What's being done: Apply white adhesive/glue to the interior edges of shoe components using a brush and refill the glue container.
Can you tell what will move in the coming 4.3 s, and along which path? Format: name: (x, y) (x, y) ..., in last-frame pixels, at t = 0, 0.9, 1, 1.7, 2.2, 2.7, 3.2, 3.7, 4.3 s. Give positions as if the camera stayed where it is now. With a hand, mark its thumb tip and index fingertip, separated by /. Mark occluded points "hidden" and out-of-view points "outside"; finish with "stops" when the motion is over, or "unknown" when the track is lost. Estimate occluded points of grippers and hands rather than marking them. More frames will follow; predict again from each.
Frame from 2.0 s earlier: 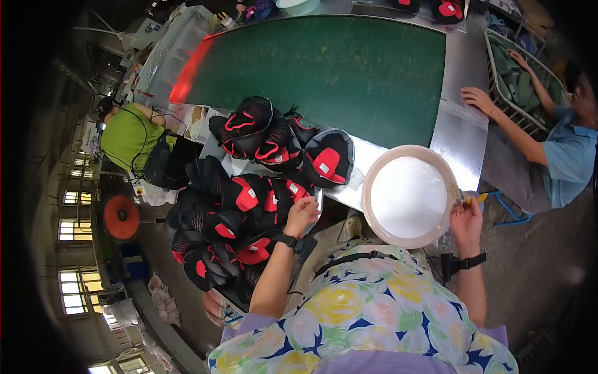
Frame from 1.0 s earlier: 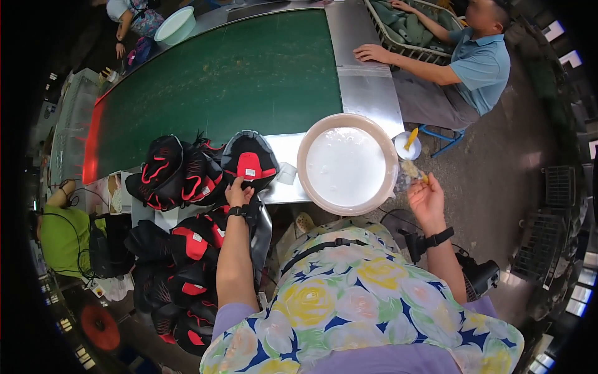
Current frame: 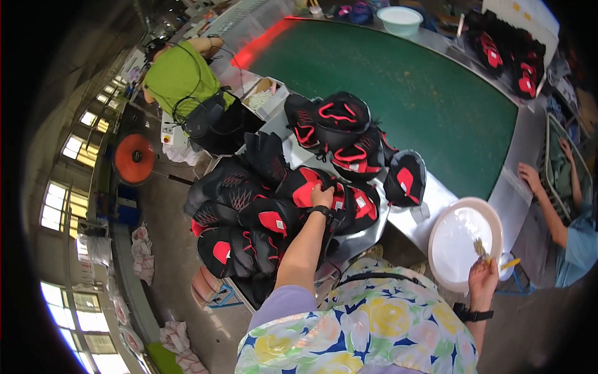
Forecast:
black and red shoe upper: (305, 190) (329, 195) (331, 194) (330, 180) (358, 191) (401, 200) (433, 221) (441, 209) (443, 189)
yellow-handled glue brush: (484, 254) (485, 257) (485, 257) (458, 243) (457, 246) (480, 245) (504, 238) (495, 240) (492, 239)
left hand: (336, 186)/(325, 182) (318, 211)/(325, 195) (320, 211)/(329, 194) (316, 175)/(323, 164) (339, 170)/(345, 159) (391, 159)/(397, 150) (434, 174)/(438, 168) (436, 187)/(440, 183) (440, 176)/(442, 175)
right hand: (494, 259)/(489, 257) (497, 259)/(490, 256) (498, 260)/(492, 257) (457, 245)/(461, 241) (451, 249)/(456, 244) (477, 247)/(480, 244) (503, 239)/(504, 237) (496, 237)/(495, 241) (496, 235)/(492, 239)

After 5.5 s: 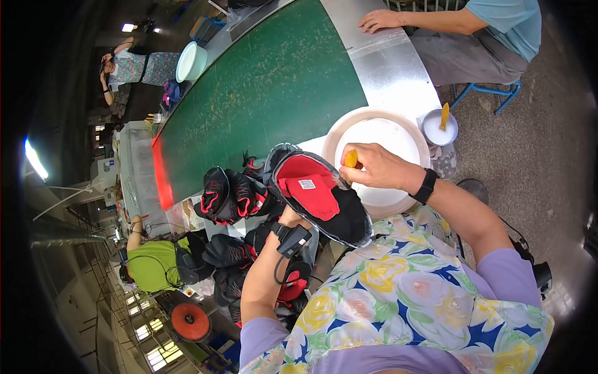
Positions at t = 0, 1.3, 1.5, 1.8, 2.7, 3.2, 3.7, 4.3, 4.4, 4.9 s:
black and red shoe upper: hidden (316, 194) hidden hidden hidden hidden hidden (319, 204) (329, 211) (317, 199)
yellow-handled glue brush: (349, 165) (371, 160) (357, 159) (370, 161) (366, 154) (364, 158) (352, 180) (345, 149) (326, 165) (348, 163)
right hand: (346, 170)/(350, 162) (369, 163)/(374, 156) (355, 163)/(360, 154) (369, 163)/(372, 158) (361, 159)/(368, 155) (361, 154)/(372, 153) (349, 172)/(359, 173) (349, 158)/(348, 145) (331, 178)/(326, 167) (349, 171)/(350, 161)

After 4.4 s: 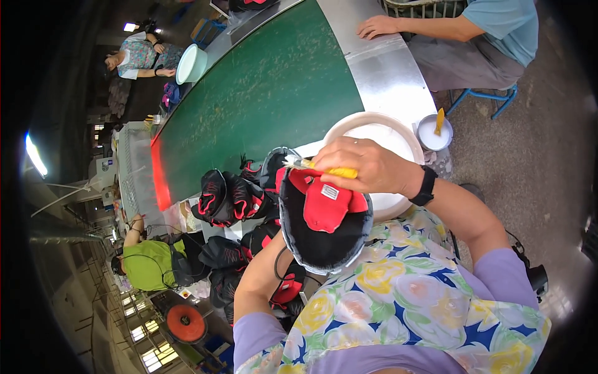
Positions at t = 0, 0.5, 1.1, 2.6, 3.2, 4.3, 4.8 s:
black and red shoe upper: (325, 213) (312, 202) (283, 206) (246, 219) (228, 228) (280, 159) (282, 164)
yellow-handled glue brush: (322, 167) (344, 166) (349, 176) (378, 180) (370, 188) (418, 187) (409, 176)
left hand: (311, 167)/(326, 158) (304, 174)/(317, 164) (274, 202)/(268, 183) (266, 237)/(259, 228) (240, 240)/(235, 233) (301, 153)/(307, 149) (304, 166)/(309, 155)
right hand: (327, 180)/(323, 169) (346, 174)/(346, 164) (344, 176)/(358, 171) (379, 170)/(383, 170) (371, 179)/(376, 178) (420, 179)/(424, 180) (409, 169)/(414, 169)

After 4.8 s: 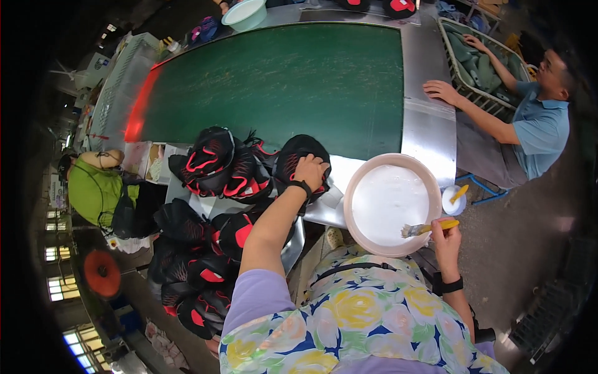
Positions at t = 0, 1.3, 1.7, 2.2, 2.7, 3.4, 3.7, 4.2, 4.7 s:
black and red shoe upper: (303, 163) (303, 185) stops
yellow-handled glue brush: (430, 227) (418, 235) (413, 235) (410, 236) (411, 233) (440, 218) (426, 232) (438, 240) (434, 246)
left hand: (318, 175)/(327, 166) (285, 180)/(279, 180) (285, 178)/(278, 176) (285, 188)/(283, 182) (286, 194)/(279, 190) (309, 225)/(306, 213) (321, 234)/(320, 222) (311, 234)/(310, 224) (310, 235)/(311, 225)
right hand: (434, 222)/(435, 223) (424, 229)/(426, 228) (418, 228)/(421, 227) (419, 227)/(420, 226) (420, 224)/(419, 226) (442, 219)/(445, 214) (423, 233)/(428, 228) (436, 240)/(439, 236) (432, 249)/(437, 244)

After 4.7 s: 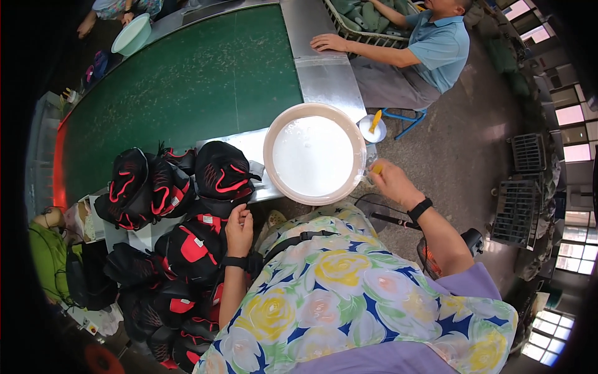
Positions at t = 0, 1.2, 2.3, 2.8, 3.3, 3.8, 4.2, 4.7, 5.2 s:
yellow-handled glue brush: (372, 171) (395, 131) (374, 137) (379, 130) stops
left hand: (248, 216)/(245, 206) (256, 222)/(253, 215) (232, 260)/(224, 256) (238, 285)/(236, 286) (240, 285)/(239, 285) (238, 285)/(238, 289) (236, 284)/(237, 288) (239, 285)/(241, 290) (241, 280)/(243, 285)
right hand: (372, 176)/(374, 170) (406, 128)/(403, 127) (376, 119)/(376, 111) (389, 124)/(390, 121) (354, 173)/(352, 173) (347, 111)/(342, 112) (305, 101)/(308, 103) (306, 108)/(314, 115) (317, 106)/(316, 107)

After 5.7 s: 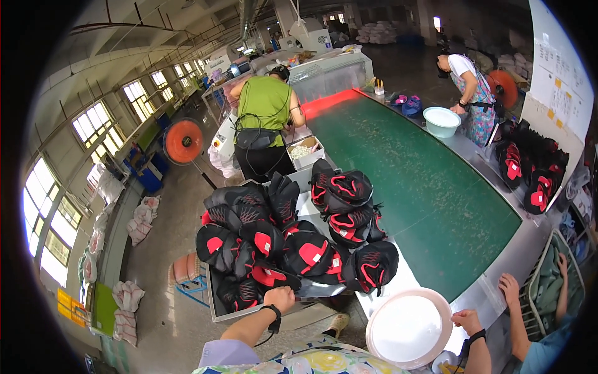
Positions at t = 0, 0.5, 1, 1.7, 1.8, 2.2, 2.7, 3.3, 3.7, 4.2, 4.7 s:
left hand: (292, 292)/(288, 294) (292, 293)/(288, 294) (292, 292)/(288, 293) (297, 302)/(296, 300) (296, 297)/(295, 295) (297, 297)/(297, 295) (302, 300)/(300, 298) (302, 300)/(301, 297) (300, 297)/(299, 294) (300, 293)/(300, 291) (303, 298)/(302, 295)
right hand: (453, 318)/(454, 318) (474, 321)/(473, 323) (487, 319)/(486, 319) (469, 353)/(464, 361) (455, 358)/(450, 364) (421, 373)/outside (370, 325)/(357, 329) (376, 320)/(368, 314) (371, 325)/(368, 321) (372, 334)/(366, 329) (373, 365)/(372, 361)

